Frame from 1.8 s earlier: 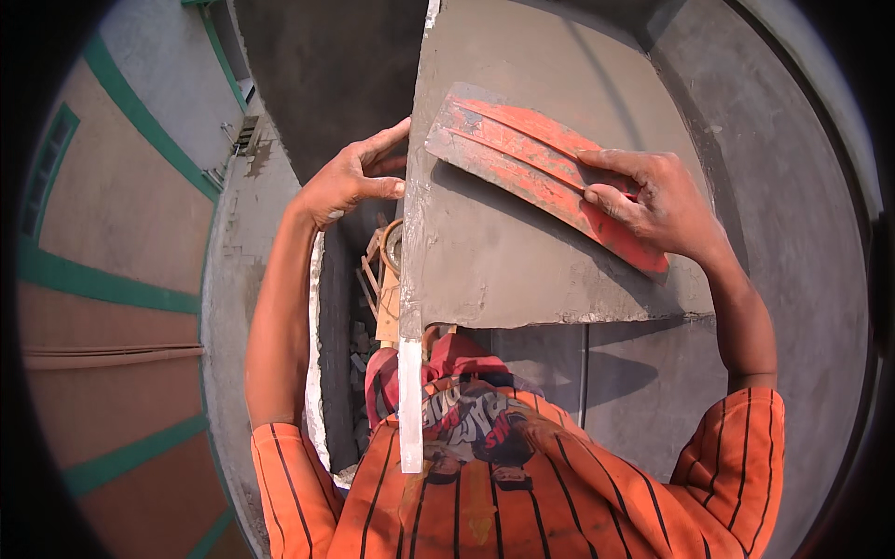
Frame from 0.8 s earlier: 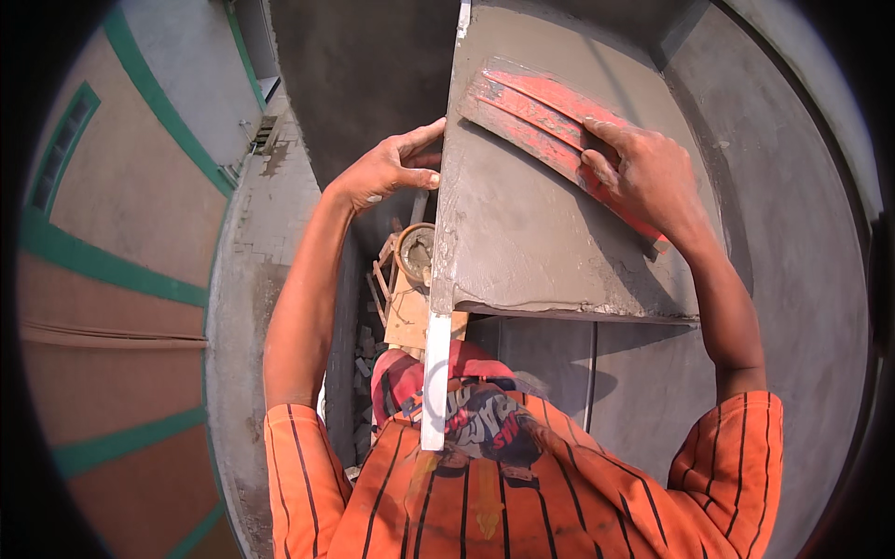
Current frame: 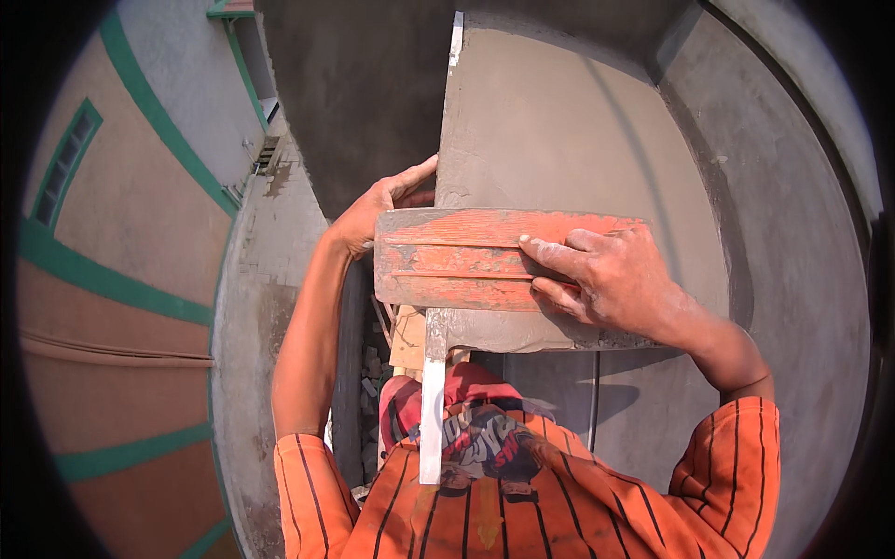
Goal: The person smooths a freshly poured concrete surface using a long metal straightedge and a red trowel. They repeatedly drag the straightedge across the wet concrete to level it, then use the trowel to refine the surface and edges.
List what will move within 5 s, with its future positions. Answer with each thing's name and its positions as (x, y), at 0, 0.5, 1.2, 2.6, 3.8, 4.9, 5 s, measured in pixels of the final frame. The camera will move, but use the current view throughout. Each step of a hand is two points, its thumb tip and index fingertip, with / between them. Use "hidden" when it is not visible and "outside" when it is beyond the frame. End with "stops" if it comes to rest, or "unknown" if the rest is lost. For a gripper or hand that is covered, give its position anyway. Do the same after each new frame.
red plastering trowel: (510, 260) (522, 65) (694, 134) (656, 123) (679, 192) (661, 159) (645, 141)
long metal straightedge: (436, 319) (435, 225) (444, 233) (430, 198) (415, 217) (420, 206) (415, 205)
left hand: (435, 223)/(437, 162) (433, 257)/(434, 180) (436, 246)/(439, 173) (433, 263)/(416, 195) (428, 249)/(422, 173) (427, 255)/(416, 184) (424, 256)/(410, 184)
right hand: (546, 276)/(538, 241) (525, 61)/(527, 54) (693, 125)/(695, 124) (643, 97)/(644, 112) (685, 180)/(681, 185) (661, 136)/(659, 151) (651, 116)/(645, 131)

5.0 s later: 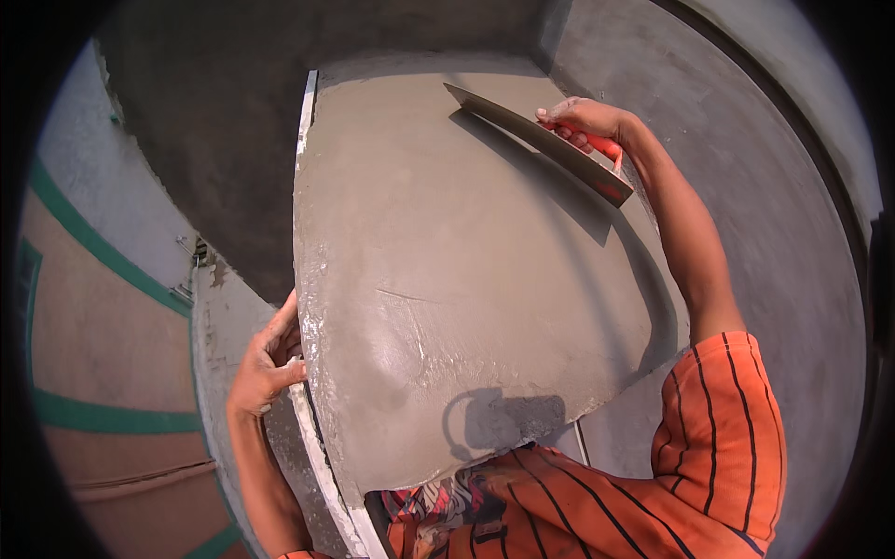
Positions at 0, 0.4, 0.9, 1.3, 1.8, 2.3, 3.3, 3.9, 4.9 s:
red plastering trowel: (545, 143) (501, 116) (463, 436) (642, 270) (362, 370) (618, 245) (403, 181) (576, 120) (607, 125)
long metal straightedge: (306, 319) (319, 319) (314, 346) (330, 334) (352, 399) (333, 333) (353, 349) (345, 347) (328, 344)
left hand: (323, 377)/(302, 290) (328, 378)/(309, 289) (320, 352)/(307, 269) (329, 323)/(318, 254) (303, 286)/(311, 251) (326, 300)/(318, 250) (343, 355)/(332, 295) (340, 366)/(331, 303) (340, 400)/(329, 333)
right hand: (544, 114)/(543, 131) (489, 95)/(495, 107) (499, 439)/(484, 409) (640, 240)/(636, 251) (397, 379)/(409, 348) (618, 228)/(629, 227) (418, 180)/(414, 159) (559, 103)/(575, 103) (602, 103)/(615, 112)

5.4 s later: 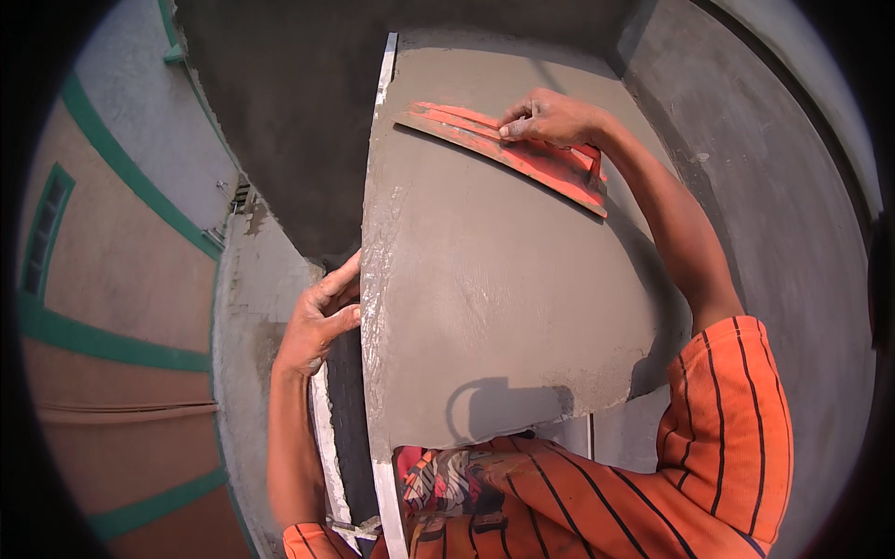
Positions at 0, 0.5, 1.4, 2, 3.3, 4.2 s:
red plastering trowel: (506, 154) (475, 218) (487, 275) (480, 87) (512, 115) (440, 121)
long metal straightedge: (371, 293) (390, 271) (383, 245) (398, 273) (399, 276) (402, 264)
left hand: (372, 315)/(365, 253) (384, 267)/(381, 222) (383, 268)/(380, 221) (393, 270)/(390, 226) (393, 259)/(392, 213) (396, 260)/(394, 217)
right hand: (509, 134)/(510, 135) (491, 220)/(486, 198) (534, 268)/(507, 232) (477, 78)/(480, 71) (504, 105)/(510, 96) (448, 123)/(446, 108)

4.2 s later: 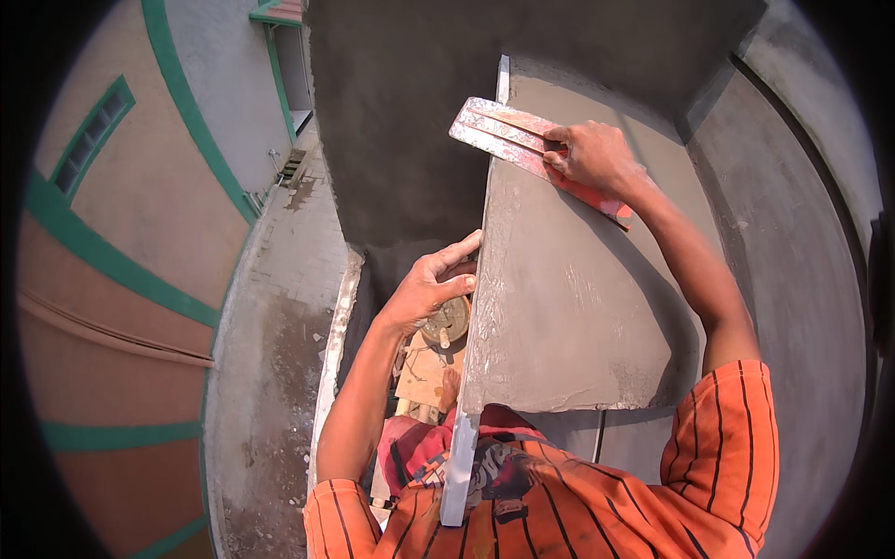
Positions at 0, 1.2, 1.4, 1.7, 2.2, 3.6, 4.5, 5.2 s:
red plastering trowel: (538, 154) (688, 230) stops
long metal straightedge: (481, 286) (526, 291) (539, 285) (520, 308) (451, 325) (249, 374) (317, 293) (482, 340)
left hand: (479, 282)/(481, 237) (494, 261)/(487, 230) (499, 261)/(494, 234) (496, 268)/(487, 226) (461, 263)/(461, 236) (402, 219)/(402, 166) (423, 251)/(425, 195) (458, 270)/(486, 216)
right hand: (553, 159)/(551, 144) (755, 271)/(764, 250) (747, 359)/(756, 336) (594, 446)/(600, 429) (563, 446)/(564, 434) (561, 443)/(569, 433) (553, 434)/(565, 422) (455, 396)/(502, 415)

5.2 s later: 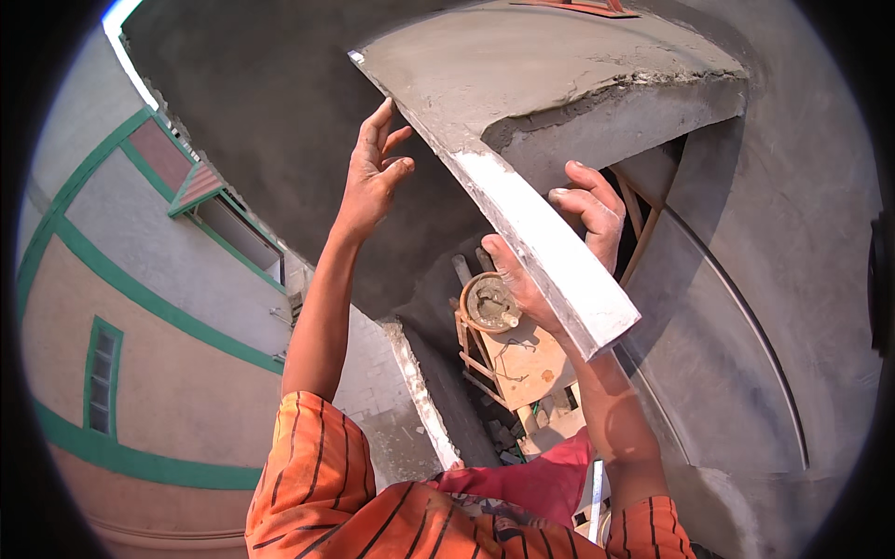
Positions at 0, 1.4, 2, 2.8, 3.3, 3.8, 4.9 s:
long metal straightedge: (475, 175) (451, 96) (403, 90) (456, 81) (534, 68) (367, 68) (381, 68)
left hand: (413, 161)/(395, 100) (436, 173)/(430, 97) (435, 178)/(435, 106) (359, 302)/(368, 292) (374, 247)/(377, 256) (361, 49)/(368, 26) (395, 54)/(401, 43)
right hand: (493, 240)/(553, 191) (564, 145)/(603, 145) (568, 152)/(601, 157) (667, 226)/(698, 232) (743, 302)/(787, 335) (745, 317)/(780, 349) (743, 292)/(815, 335)

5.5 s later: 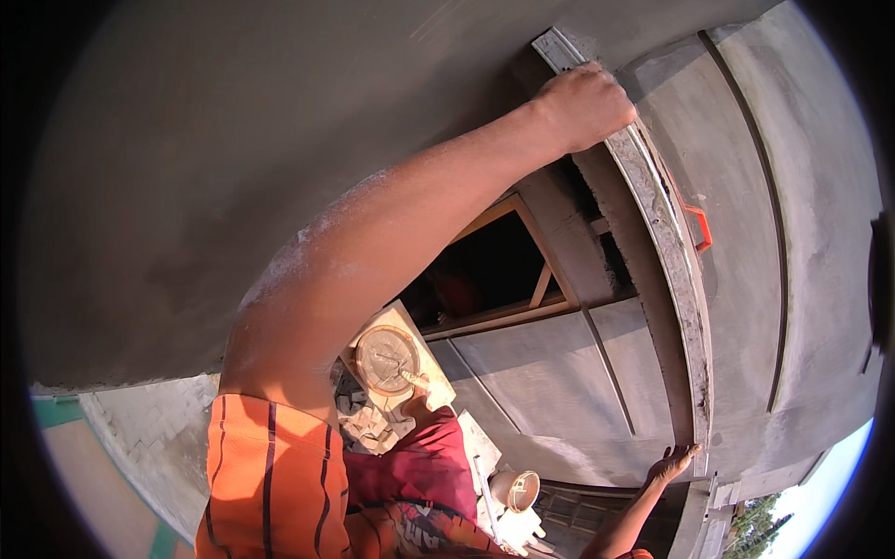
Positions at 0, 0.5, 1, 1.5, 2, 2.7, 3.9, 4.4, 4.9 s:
long metal straightedge: (677, 252) (681, 265) (679, 258) (686, 271) (688, 340) hidden hidden hidden hidden
small wooden-handled mortar trowel: (411, 376) (411, 376) (411, 376) (411, 376) (411, 376) (397, 372) (402, 378) (392, 386) (418, 385)
left hand: (597, 109)/(608, 111) (606, 118)/(623, 108) (572, 106)/(643, 89) (645, 240)/(630, 114) (678, 268)/(643, 189) (419, 414)/(382, 376) (381, 449)/(339, 422) (374, 454)/(331, 426) (544, 344)/(507, 264)
right hand: (700, 449)/(694, 438) (697, 455)/(691, 444) (690, 452)/(681, 448) (686, 456)/(676, 453) (623, 432)/(613, 431) (398, 361)/(401, 365) (407, 382)/(409, 395) (395, 403)/(391, 409) (422, 421)/(420, 417)

